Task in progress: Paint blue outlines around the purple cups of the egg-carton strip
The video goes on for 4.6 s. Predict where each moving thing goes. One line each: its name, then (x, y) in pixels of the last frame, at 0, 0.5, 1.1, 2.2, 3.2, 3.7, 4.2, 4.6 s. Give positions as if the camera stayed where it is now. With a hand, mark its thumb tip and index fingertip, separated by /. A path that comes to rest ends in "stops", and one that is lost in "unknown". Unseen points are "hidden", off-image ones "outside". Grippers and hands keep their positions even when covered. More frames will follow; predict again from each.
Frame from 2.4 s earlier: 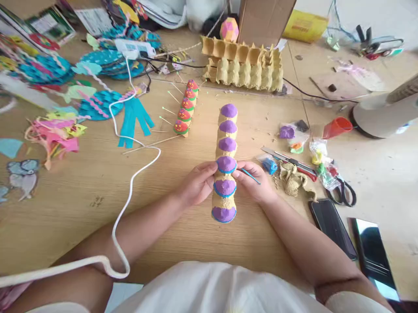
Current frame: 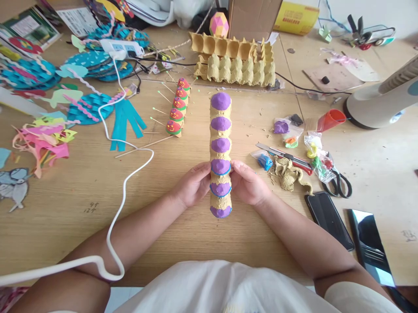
egg-carton strip with purple cups: (221, 156) (221, 156) (222, 157) (220, 158) (221, 163) (221, 162) (216, 165) (217, 163)
thin blue paintbrush: (238, 171) (245, 172) (238, 176) (243, 174) (244, 173) (244, 173) (249, 165) (246, 167)
left hand: (214, 161)/(220, 166) (213, 161)/(219, 166) (215, 164)/(219, 170) (212, 161)/(221, 162) (220, 170)/(220, 168) (216, 167)/(220, 167) (211, 158)/(214, 168) (212, 161)/(215, 167)
right hand: (234, 163)/(229, 171) (230, 168)/(229, 171) (232, 167)/(233, 173) (227, 172)/(225, 171) (224, 173)/(225, 173) (225, 173)/(225, 172) (243, 159)/(241, 165) (229, 167)/(234, 169)

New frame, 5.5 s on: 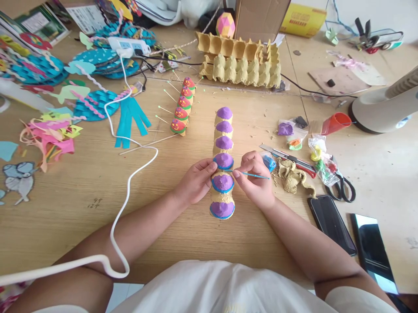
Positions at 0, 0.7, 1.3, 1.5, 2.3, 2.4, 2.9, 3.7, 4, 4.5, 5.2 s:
left hand: (218, 163)/(221, 166) (219, 164)/(220, 167) (220, 165)/(219, 169) (222, 165)/(220, 170) (220, 165)/(219, 176) (219, 165)/(217, 176) (218, 164)/(214, 175) (219, 163)/(218, 169) stops

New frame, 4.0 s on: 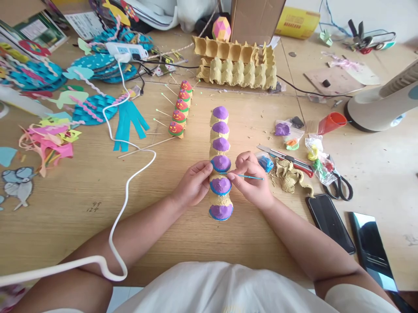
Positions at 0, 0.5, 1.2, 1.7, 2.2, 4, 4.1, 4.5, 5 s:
thin blue paintbrush: (245, 177) (245, 177) (247, 179) (247, 178) (247, 177) (245, 158) (244, 158) (242, 162) (240, 170)
right hand: (227, 173)/(233, 177) (228, 173)/(233, 178) (230, 172)/(235, 178) (229, 173)/(235, 179) (230, 172)/(236, 178) (249, 156)/(251, 160) (249, 157)/(251, 160) (246, 159)/(248, 162) (246, 164)/(249, 168)

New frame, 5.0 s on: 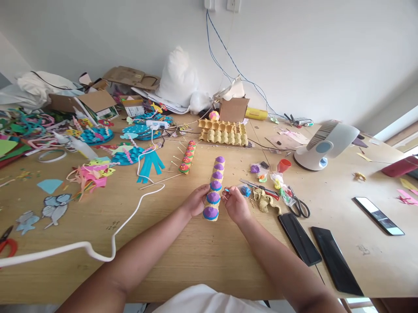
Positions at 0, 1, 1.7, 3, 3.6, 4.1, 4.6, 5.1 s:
egg-carton strip with purple cups: (215, 188) (217, 196) (217, 196) (216, 198) stops
thin blue paintbrush: (227, 193) (234, 201) (234, 201) (236, 204) stops
left hand: (212, 186)/(213, 189) (212, 193)/(214, 198) (212, 192)/(214, 197) (214, 198)/(214, 200) (213, 198)/(213, 202) (215, 199)/(214, 203) stops
right hand: (230, 188)/(232, 192) (224, 199)/(225, 201) (223, 198)/(225, 201) (223, 202)/(226, 205) stops

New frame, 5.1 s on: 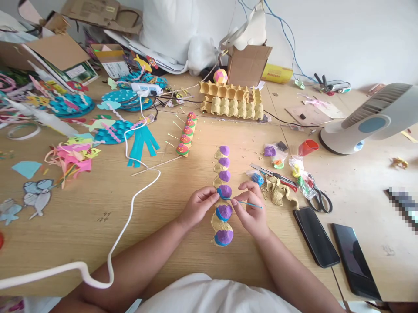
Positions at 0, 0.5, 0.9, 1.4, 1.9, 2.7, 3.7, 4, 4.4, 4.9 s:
thin blue paintbrush: (248, 203) (247, 205) (248, 203) (254, 193) (244, 202) stops
right hand: (233, 198)/(234, 203) (233, 199)/(234, 203) (233, 198)/(235, 202) (247, 184)/(240, 184) (231, 197)/(229, 198) (231, 198)/(229, 199) (229, 198)/(228, 202) (230, 198)/(229, 200) stops

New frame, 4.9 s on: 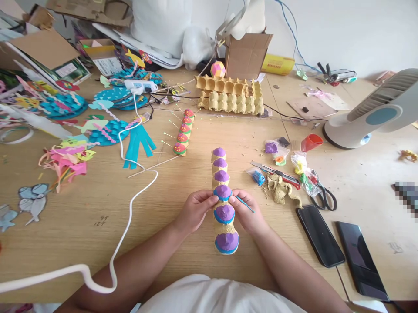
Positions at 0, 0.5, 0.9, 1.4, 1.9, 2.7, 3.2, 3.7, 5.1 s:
thin blue paintbrush: (244, 203) (246, 204) (253, 194) (245, 201) (245, 201) (249, 205) (250, 205) (250, 205) (247, 206)
left hand: (219, 197)/(221, 198) (218, 197)/(222, 198) (213, 188)/(218, 193) (214, 189)/(217, 197) (216, 192)/(220, 197) (218, 193)/(219, 200) (218, 194)/(220, 200) (218, 196)/(220, 201) (217, 197)/(214, 204)
right hand: (229, 198)/(228, 199) (230, 198)/(229, 199) (254, 186)/(243, 194) (233, 196)/(234, 199) (230, 200)/(234, 202) (231, 201)/(236, 206) (231, 200)/(237, 206) (233, 201)/(238, 207) (229, 201)/(236, 208)

